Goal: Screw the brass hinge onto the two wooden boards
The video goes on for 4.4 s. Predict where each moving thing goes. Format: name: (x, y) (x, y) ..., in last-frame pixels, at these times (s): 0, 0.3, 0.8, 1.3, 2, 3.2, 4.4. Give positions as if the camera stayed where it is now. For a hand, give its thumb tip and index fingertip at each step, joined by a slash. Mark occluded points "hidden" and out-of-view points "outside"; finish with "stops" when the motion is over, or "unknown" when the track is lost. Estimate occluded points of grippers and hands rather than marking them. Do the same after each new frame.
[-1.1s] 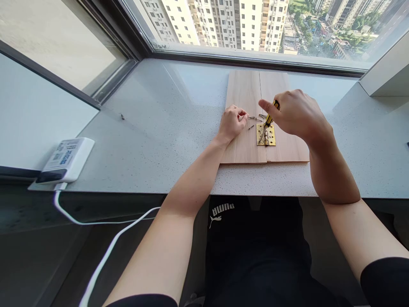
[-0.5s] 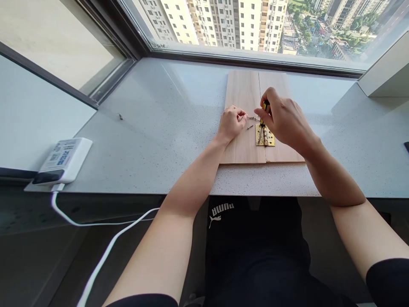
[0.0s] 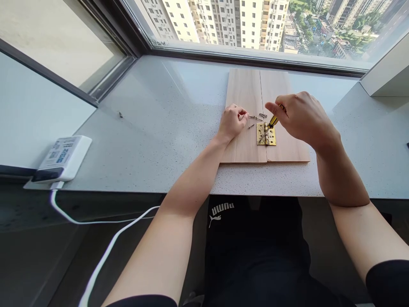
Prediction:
right hand: (263, 105)/(272, 117) (261, 112)/(261, 112) (255, 108)/(257, 110) (258, 115)/(259, 114) (258, 109)/(261, 108) (261, 106)/(262, 107) (261, 110)/(266, 106)

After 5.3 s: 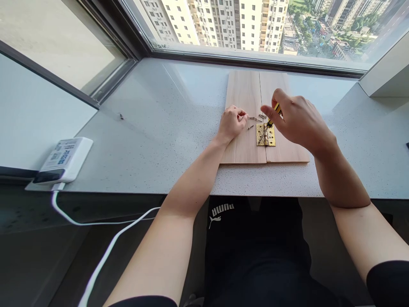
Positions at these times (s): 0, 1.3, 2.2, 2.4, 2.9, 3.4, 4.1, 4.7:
yellow and black screwdriver: (271, 121) (272, 118) (269, 118) (269, 120) (270, 111) (296, 91) (295, 93) (292, 94)
left hand: (246, 116)/(246, 118) (246, 116)/(246, 118) (246, 116)/(246, 119) (246, 116)/(246, 118) (246, 116)/(246, 118) (260, 137)/(265, 134) (267, 139)/(259, 137) (247, 115)/(247, 113)
right hand: (260, 112)/(264, 108) (258, 121)/(262, 111) (256, 119)/(260, 108) (257, 118)/(262, 113) (265, 108)/(267, 100) (290, 89)/(303, 78) (288, 89)/(302, 83) (283, 89)/(292, 82)

